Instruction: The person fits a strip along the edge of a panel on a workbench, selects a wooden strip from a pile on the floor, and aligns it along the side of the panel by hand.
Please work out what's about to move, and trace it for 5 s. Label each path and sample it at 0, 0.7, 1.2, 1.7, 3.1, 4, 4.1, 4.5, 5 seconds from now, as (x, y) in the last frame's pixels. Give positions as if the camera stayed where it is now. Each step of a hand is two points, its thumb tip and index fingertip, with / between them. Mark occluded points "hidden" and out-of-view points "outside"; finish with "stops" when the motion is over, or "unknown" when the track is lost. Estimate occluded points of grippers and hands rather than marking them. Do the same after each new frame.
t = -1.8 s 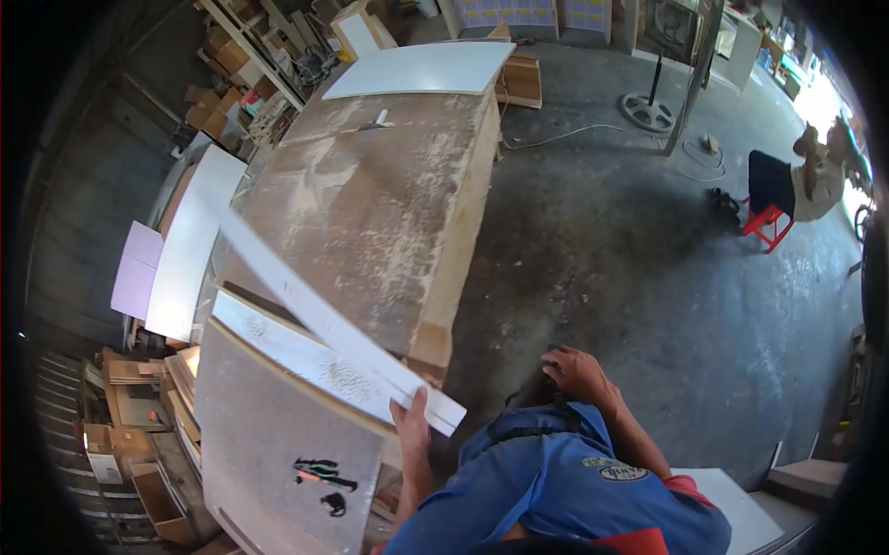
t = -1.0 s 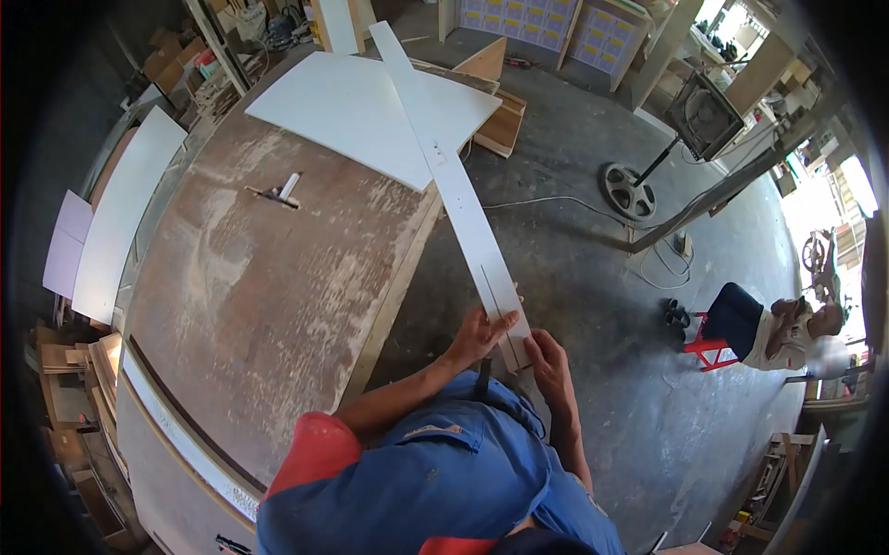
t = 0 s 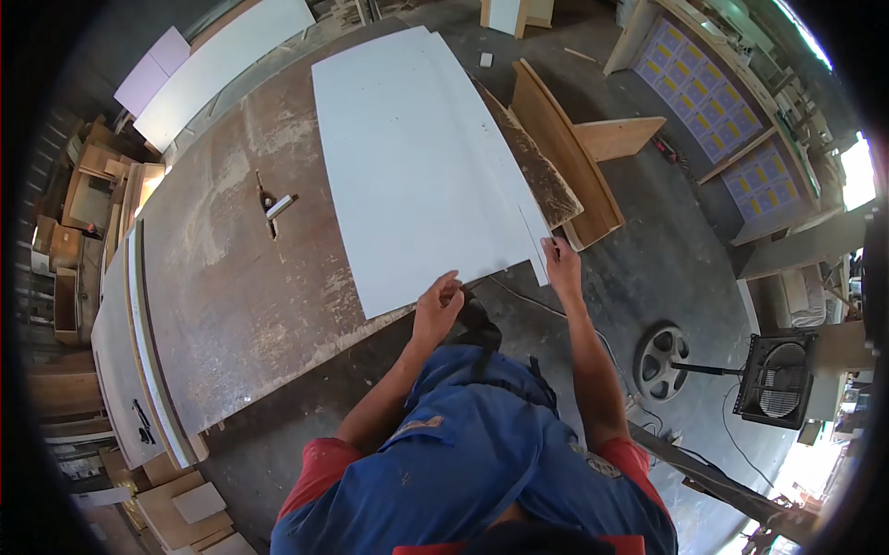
long white strip with a slit: (497, 155) (498, 136) (507, 144) (510, 151) (517, 153) stops
left hand: (460, 292)/(456, 271) (472, 223)/(469, 204) (521, 184)/(509, 159) stops
right hand: (545, 238)/(548, 240) (538, 230)/(548, 206) (555, 243)/(557, 224) (542, 240)/(548, 212) (553, 235)/(554, 239) stops

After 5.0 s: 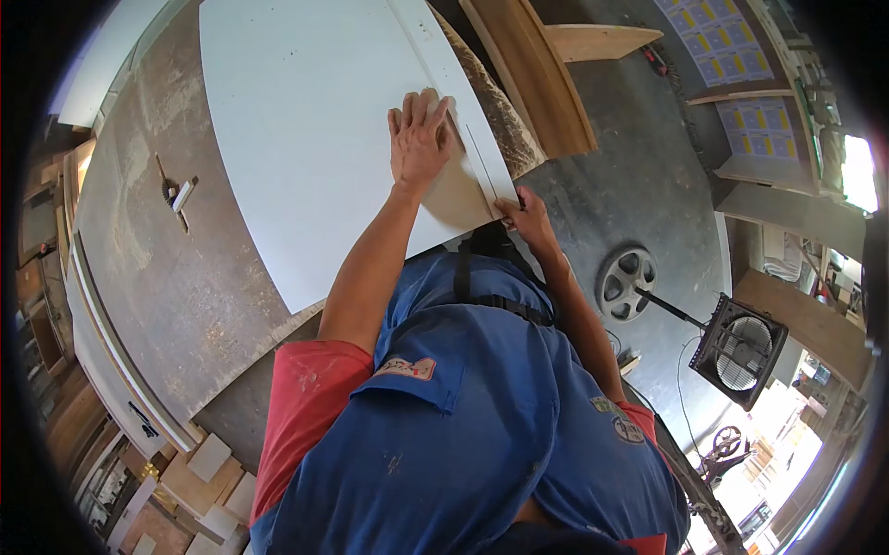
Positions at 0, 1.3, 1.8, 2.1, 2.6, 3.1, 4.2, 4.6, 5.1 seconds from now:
long white strip with a slit: (453, 80) (446, 77) (441, 72) (443, 71) (438, 67) (430, 57) stops

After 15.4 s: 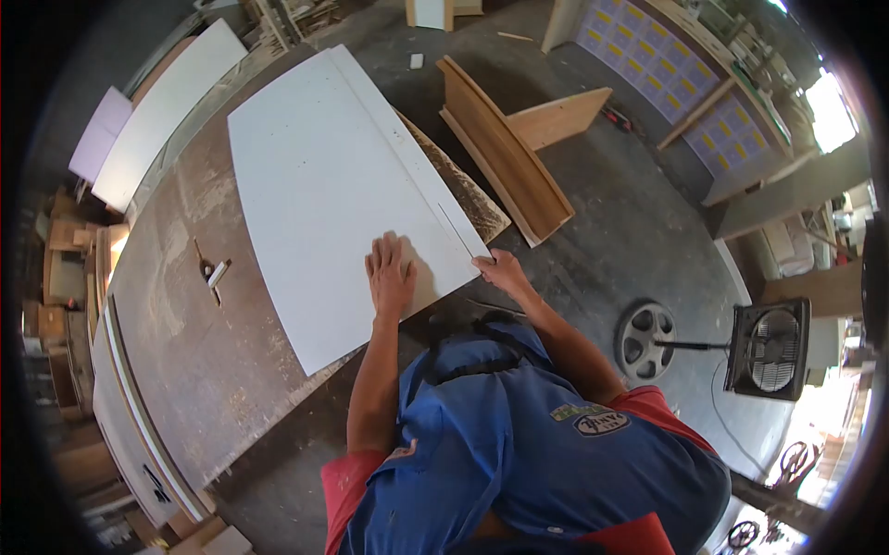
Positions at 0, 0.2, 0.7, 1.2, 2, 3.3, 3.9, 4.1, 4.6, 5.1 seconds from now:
long white strip with a slit: (411, 153) (409, 155) (420, 194) (334, 305) (211, 505) outside outside outside (173, 536) (181, 521)
left hand: (411, 260)/(398, 235) (400, 316)/(383, 293) (466, 443)/(461, 427) (444, 463)/(439, 449) (423, 539)/(424, 535) outside outside outside (207, 553)/(216, 554) (173, 541)/(172, 538)
right hand: (473, 256)/(488, 264) (471, 256)/(481, 264) (490, 316)/(486, 320) (443, 442)/(443, 429) (297, 554)/(300, 548) outside outside outside (178, 553)/(183, 554) (194, 539)/(197, 537)

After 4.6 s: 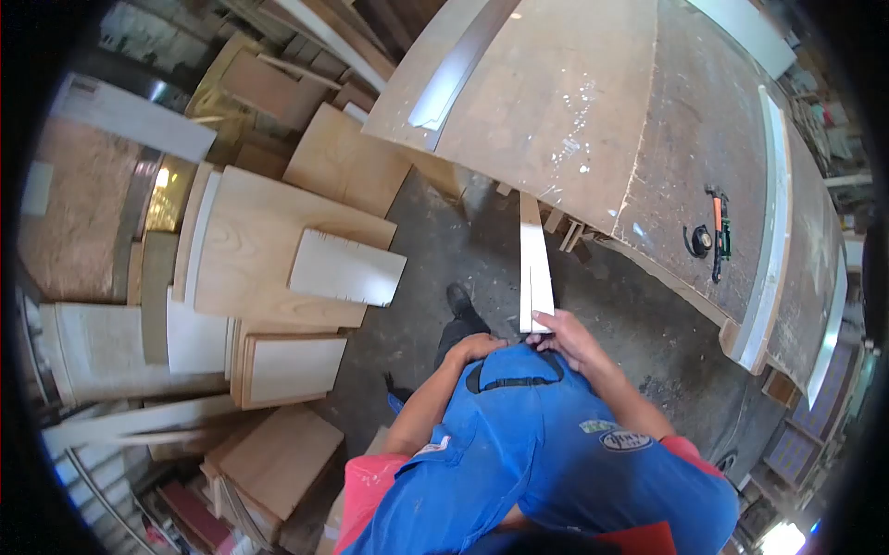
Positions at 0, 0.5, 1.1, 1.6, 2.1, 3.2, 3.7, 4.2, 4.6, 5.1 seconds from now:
long white strip with a slit: (533, 250) (545, 240) (537, 192) (533, 207) (557, 178) (557, 138) stops
left hand: (509, 337)/(500, 345) (493, 246)/(499, 237) (514, 165)/(511, 146) (506, 169)/(503, 153) (500, 176)/(500, 161) (478, 131)/(478, 112) (470, 129)/(479, 113) (456, 119)/(463, 101) (484, 132)/(482, 112) (499, 145)/(501, 133)
right hand: (533, 310)/(526, 319) (523, 292)/(522, 291) (510, 242)/(508, 244) (512, 254)/(510, 252) (534, 221)/(532, 220) (530, 213)/(542, 216) (562, 216)/(573, 222) (544, 212)/(553, 206) (551, 204)/(556, 203) (540, 188)/(536, 188)

